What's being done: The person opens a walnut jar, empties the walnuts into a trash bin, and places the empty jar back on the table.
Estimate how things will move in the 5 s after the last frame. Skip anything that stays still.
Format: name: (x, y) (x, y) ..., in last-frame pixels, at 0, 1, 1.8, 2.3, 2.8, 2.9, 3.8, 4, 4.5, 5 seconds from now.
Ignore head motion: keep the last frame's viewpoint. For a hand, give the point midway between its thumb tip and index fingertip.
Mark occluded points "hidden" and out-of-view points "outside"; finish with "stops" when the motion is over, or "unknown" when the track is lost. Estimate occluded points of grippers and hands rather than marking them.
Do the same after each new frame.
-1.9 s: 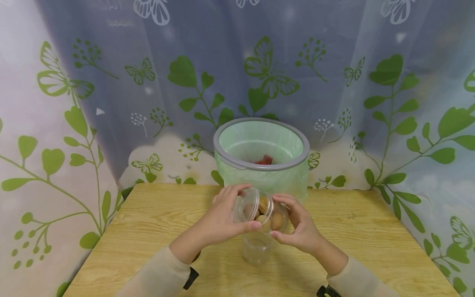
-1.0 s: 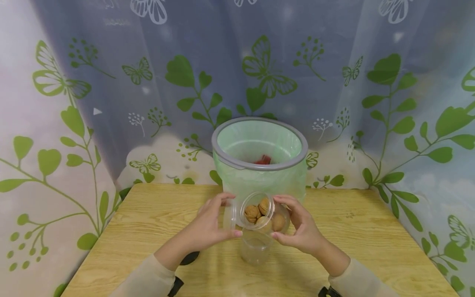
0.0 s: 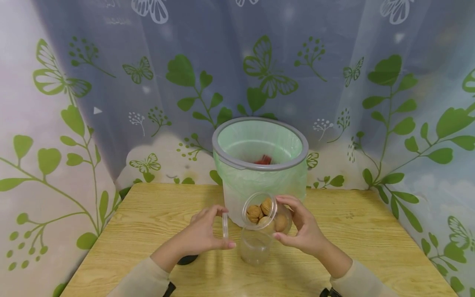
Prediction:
clear round lid: (225, 229) (223, 235) (225, 240) (227, 241) (226, 244) (226, 245) (224, 249) stops
left hand: (233, 222) (232, 230) (233, 234) (235, 234) (232, 235) (230, 235) (227, 242) stops

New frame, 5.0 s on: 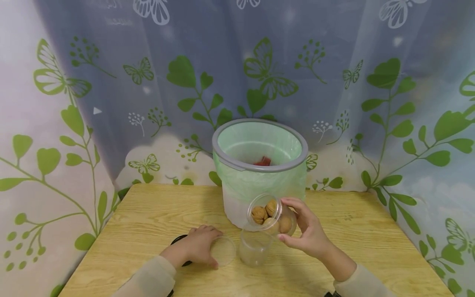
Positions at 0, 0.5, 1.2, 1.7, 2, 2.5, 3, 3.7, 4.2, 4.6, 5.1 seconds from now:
clear plastic jar: (272, 216) (273, 216) (276, 216) (279, 215) (280, 215) (284, 213) (285, 212) (286, 212) (287, 212) (288, 212) (291, 211)
walnuts: (270, 216) (271, 216) (273, 215) (276, 214) (278, 214) (281, 213) (283, 212) (284, 212) (285, 212) stops
left hand: (224, 245) (222, 244) (222, 232) (224, 216) (225, 206) (224, 192) (222, 176) (226, 162) (230, 153) (232, 149) (234, 149)
right hand: (278, 214) (279, 215) (281, 213) (284, 212) (285, 212) (288, 211) (290, 211) (292, 211) (293, 211) stops

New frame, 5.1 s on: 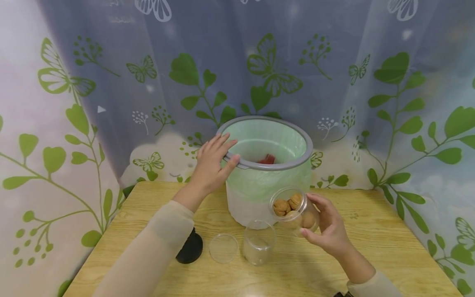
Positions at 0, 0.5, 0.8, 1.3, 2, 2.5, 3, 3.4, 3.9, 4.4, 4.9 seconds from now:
clear plastic jar: (295, 210) (305, 204) (313, 192) (319, 173) (327, 152) (323, 146) (321, 141) (318, 139) (313, 137) (310, 136) (309, 133)
walnuts: (292, 210) (303, 202) (311, 191) (318, 172) (326, 157) (320, 148) (319, 143) (315, 141) (312, 139) (309, 138) (307, 136)
right hand: (300, 208) (311, 200) (318, 190) (323, 172) (328, 152) (323, 146) (320, 142) (315, 139) (309, 137) (304, 137) (304, 136)

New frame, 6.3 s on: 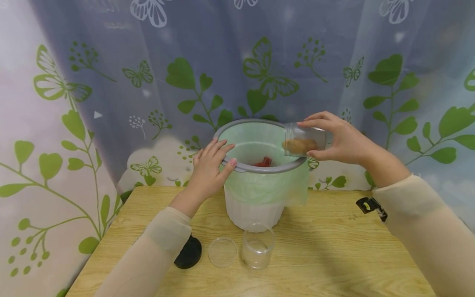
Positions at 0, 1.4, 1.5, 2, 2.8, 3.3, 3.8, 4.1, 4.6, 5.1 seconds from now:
clear plastic jar: (305, 139) (304, 140) (303, 140) (302, 141) (294, 141) (296, 141) (302, 138) (306, 140) (311, 144) (317, 148)
right hand: (300, 141) (298, 141) (297, 141) (297, 142) (292, 143) (293, 143) (297, 142) (300, 144) (306, 147) (311, 150)

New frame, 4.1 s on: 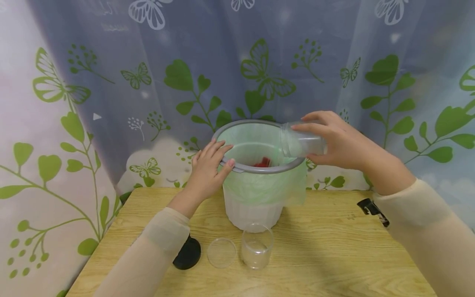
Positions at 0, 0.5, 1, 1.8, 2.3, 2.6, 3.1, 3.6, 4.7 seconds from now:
clear plastic jar: (303, 140) (309, 144) (314, 148) (324, 160) (329, 168) (330, 174) (332, 183) (332, 190) (326, 203)
right hand: (298, 144) (304, 147) (308, 150) (318, 163) (324, 169) (324, 175) (332, 183) (333, 190) (326, 201)

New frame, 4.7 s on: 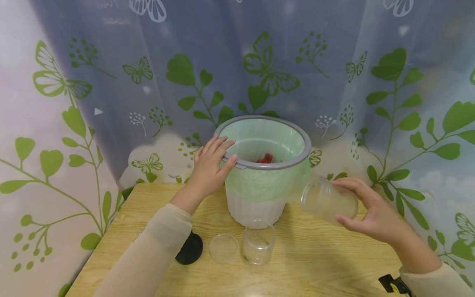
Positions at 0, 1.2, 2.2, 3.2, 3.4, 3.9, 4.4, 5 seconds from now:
clear plastic jar: (330, 200) (321, 217) (312, 229) (308, 232) (307, 233) (304, 236) (300, 239) (302, 241)
right hand: (330, 198) (322, 212) (313, 219) (308, 221) (307, 222) (304, 225) (300, 227) (301, 230)

